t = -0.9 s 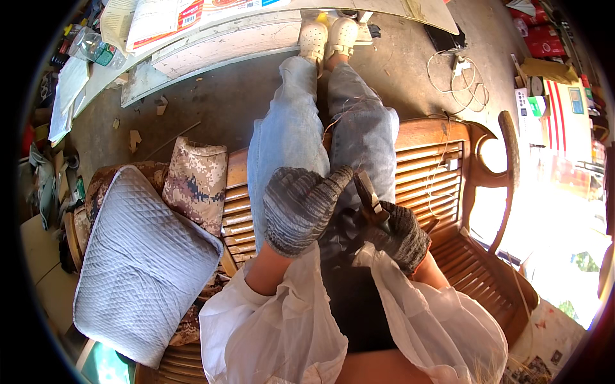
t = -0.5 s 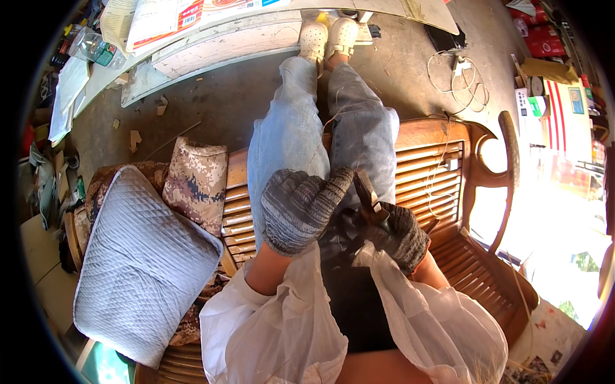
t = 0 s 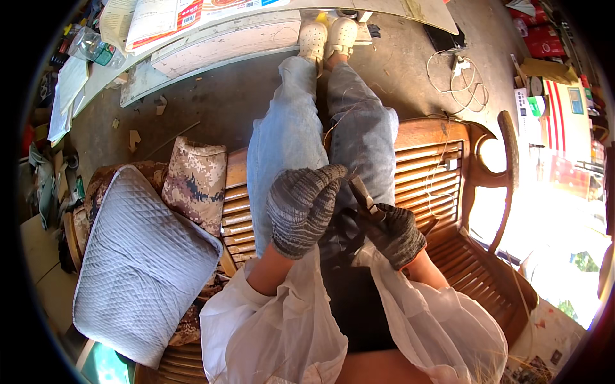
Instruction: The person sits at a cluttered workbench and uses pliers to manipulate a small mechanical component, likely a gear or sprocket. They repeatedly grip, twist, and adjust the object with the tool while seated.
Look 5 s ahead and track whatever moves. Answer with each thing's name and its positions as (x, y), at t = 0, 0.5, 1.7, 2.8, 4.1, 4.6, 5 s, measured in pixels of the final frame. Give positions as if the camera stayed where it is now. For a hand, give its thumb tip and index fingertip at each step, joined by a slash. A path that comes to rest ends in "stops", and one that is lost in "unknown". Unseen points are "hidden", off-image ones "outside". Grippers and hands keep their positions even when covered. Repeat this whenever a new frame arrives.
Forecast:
metal pliers: (368, 203) (368, 205) (369, 203) (382, 192) (397, 154) (368, 201) (365, 200)
thin bent copper wire: (328, 132) (331, 140) (334, 144) (325, 140) (331, 151) (332, 139) (330, 136)
left hand: (333, 183)/(340, 171) (335, 185)/(343, 172) (334, 187)/(345, 173) (331, 190)/(340, 177) (337, 192)/(345, 178) (328, 177)/(337, 161) (326, 176)/(335, 159)
right hand: (362, 223)/(362, 220) (358, 230)/(356, 211) (357, 228)/(355, 216) (370, 218)/(365, 201) (384, 175)/(376, 159) (362, 226)/(360, 202) (356, 226)/(354, 207)

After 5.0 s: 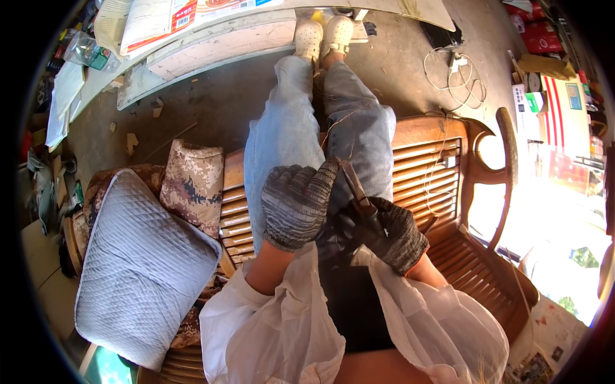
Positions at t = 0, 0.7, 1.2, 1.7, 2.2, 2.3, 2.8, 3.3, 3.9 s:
thin bent copper wire: (326, 136) (325, 136) (324, 137) (323, 138) (332, 146) (333, 147) (330, 143) (333, 149) (333, 147)
right hand: (354, 226)/(352, 207) (352, 224)/(352, 211) (353, 222)/(352, 209) (353, 225)/(346, 213) (354, 221)/(353, 209) (356, 221)/(354, 210) (356, 219)/(356, 209) (356, 220)/(357, 212) (362, 216)/(355, 203)

